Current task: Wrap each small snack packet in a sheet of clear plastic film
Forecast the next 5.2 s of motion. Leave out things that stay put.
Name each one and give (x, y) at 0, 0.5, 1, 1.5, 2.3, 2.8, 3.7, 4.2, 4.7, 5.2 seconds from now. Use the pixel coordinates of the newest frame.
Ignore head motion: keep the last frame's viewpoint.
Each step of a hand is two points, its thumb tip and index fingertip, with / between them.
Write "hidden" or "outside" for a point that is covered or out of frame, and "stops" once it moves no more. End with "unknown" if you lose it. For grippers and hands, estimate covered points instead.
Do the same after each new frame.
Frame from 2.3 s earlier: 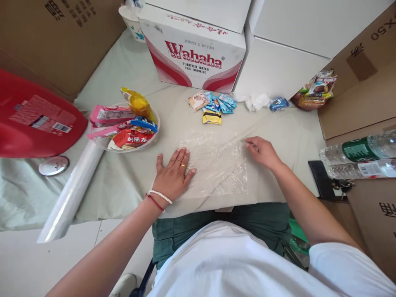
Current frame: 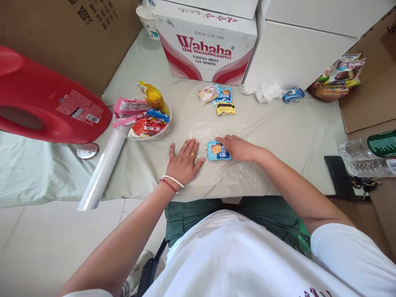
clear plastic film sheet: (223, 157) (223, 157) (219, 154) (219, 144) (213, 145) (220, 150) (228, 149) (208, 141) (217, 147) (218, 145)
left hand: (203, 158)/(200, 141) (190, 160)/(192, 141) (188, 179)/(197, 163) (190, 144)/(186, 154) (205, 156)/(212, 153) (199, 148)/(194, 145) (224, 163)/(230, 149) (216, 170)/(221, 160) (196, 173)/(203, 170) (193, 175)/(202, 173)
right hand: (226, 150)/(215, 140) (238, 171)/(231, 159) (248, 160)/(240, 161) (243, 141)/(242, 145) (218, 140)/(211, 140) (220, 159)/(209, 154) (241, 145)/(243, 147) (204, 139)/(210, 139) (208, 154)/(212, 146) (217, 154)/(213, 152)

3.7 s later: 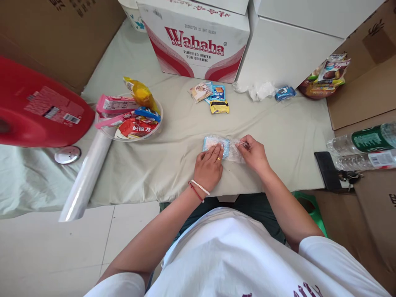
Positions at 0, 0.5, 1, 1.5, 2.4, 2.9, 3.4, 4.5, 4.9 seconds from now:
light blue cracker packet: (217, 147) (214, 147) (211, 146) (213, 144) (232, 154) (286, 105) stops
clear plastic film sheet: (223, 148) (202, 141) (212, 146) (213, 144) (232, 153) (286, 105) stops
clear plastic bowl: (131, 118) (131, 118) (131, 118) (131, 118) (131, 118) (131, 118) (133, 115) (217, 77) (149, 114)
pink snack packets: (116, 108) (116, 108) (116, 108) (116, 108) (116, 108) (116, 108) (116, 107) (191, 95) (212, 93)
red and white snack packet: (136, 128) (136, 128) (136, 128) (136, 128) (136, 128) (136, 128) (142, 125) (177, 90) (190, 77)
dark blue cookie packet: (147, 115) (147, 115) (147, 115) (147, 115) (147, 115) (147, 115) (149, 112) (187, 87) (187, 87)
golden yellow snack packets: (140, 92) (140, 92) (140, 92) (140, 92) (140, 92) (140, 92) (138, 90) (214, 75) (214, 73)
left hand: (219, 162)/(225, 148) (211, 170)/(216, 160) (191, 175)/(198, 171) (188, 177)/(197, 175) (231, 156)/(227, 148) (172, 170)/(173, 164) (151, 139)/(145, 134) (204, 78)/(199, 79) (104, 109)/(114, 117)
right hand: (236, 144)/(238, 146) (198, 139)/(204, 139) (203, 155)/(206, 146) (212, 154)/(208, 152) (239, 152)/(240, 148) (289, 99)/(292, 99) (287, 133)/(285, 136) (284, 149)/(280, 150) (283, 149)/(279, 150)

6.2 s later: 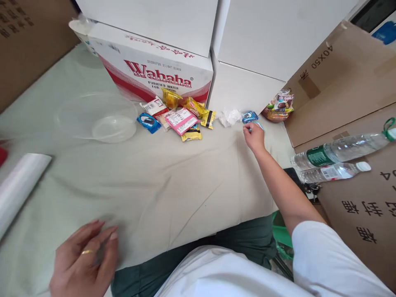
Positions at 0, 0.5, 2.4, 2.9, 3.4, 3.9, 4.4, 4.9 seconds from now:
crinkled clear plastic film sheet: (230, 118) (241, 115) (261, 161) (242, 185) (223, 195) (221, 204) (217, 210) (211, 203)
left hand: (120, 238)/(121, 228) (126, 241)/(126, 234) unknown
right hand: (244, 130)/(242, 129) (246, 124)/(249, 125) (260, 167)/(264, 163) (248, 187)/(249, 186) (234, 198)/(232, 201) (233, 200)/(227, 192) (219, 212)/(215, 209) (234, 202)/(230, 200)

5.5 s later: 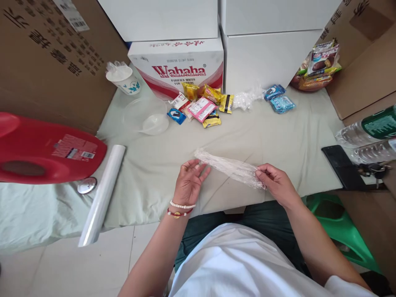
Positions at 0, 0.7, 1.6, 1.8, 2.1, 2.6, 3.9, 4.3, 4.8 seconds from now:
crinkled clear plastic film sheet: (229, 168) (233, 170) (245, 181) (239, 177) (240, 179) (242, 182) (237, 179) (237, 175) (229, 171)
left hand: (200, 165)/(193, 163) (236, 171)/(229, 173) (234, 177)/(234, 181) (232, 167)/(230, 169) (232, 169)/(225, 172) (244, 180)/(242, 176) (220, 173)/(215, 167) (216, 166)/(214, 174) (199, 157)/(206, 158)
right hand: (255, 171)/(255, 174) (246, 188)/(245, 190) (245, 169)/(247, 174) (249, 174)/(250, 178) (256, 175)/(258, 179) (258, 178)/(258, 181) (258, 165)/(259, 173) (262, 165)/(260, 170) (254, 161)/(249, 153)

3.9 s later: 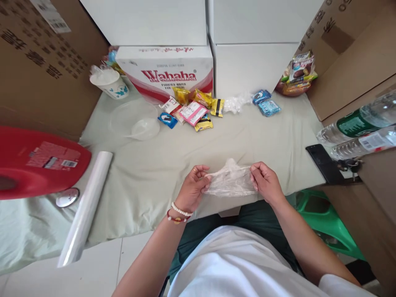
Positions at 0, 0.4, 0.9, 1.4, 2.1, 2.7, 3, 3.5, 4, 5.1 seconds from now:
crinkled clear plastic film sheet: (230, 180) (230, 176) (222, 173) (215, 150) (214, 160) (224, 165) (223, 165) (225, 160) (222, 161) (219, 164)
left hand: (214, 175)/(209, 169) (210, 168)/(208, 176) (192, 160)/(199, 161) (183, 175)/(183, 179) (198, 171)/(194, 177) (197, 178)/(201, 161) (203, 172)/(200, 158) (205, 173)/(199, 155) (196, 153)/(188, 151) unknown
right hand: (250, 165)/(251, 173) (253, 165)/(252, 170) (245, 161)/(241, 155) (246, 139)/(252, 142) (226, 178)/(220, 166) (268, 172)/(262, 173) (227, 149)/(228, 143) (242, 129)/(248, 128) (211, 181)/(205, 173) (213, 188)/(204, 179)

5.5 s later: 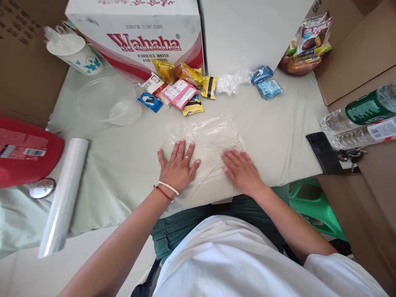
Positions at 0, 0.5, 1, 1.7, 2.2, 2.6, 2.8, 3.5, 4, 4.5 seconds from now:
crinkled clear plastic film sheet: (207, 148) (211, 151) (207, 149) (206, 158) stops
pink snack packets: (180, 93) (180, 93) (180, 93) (178, 88) (218, 153) (222, 149) (204, 155) (207, 156) (204, 156) (209, 153)
left hand: (199, 161)/(196, 144) (199, 161)/(195, 144) (196, 162)/(190, 146) (196, 162)/(190, 146) (198, 170)/(185, 151) (199, 173)/(183, 152) (200, 173)/(183, 153) (200, 174)/(183, 153) (195, 171)/(182, 152) (170, 189)/(187, 171)
right hand: (225, 169)/(221, 157) (241, 132)/(243, 134) (230, 113)/(230, 114) (185, 102)/(170, 77) (226, 161)/(216, 144) (227, 161)/(217, 141) (213, 167)/(202, 146) (212, 164)/(209, 150) (209, 166)/(201, 144) (235, 176)/(230, 174)

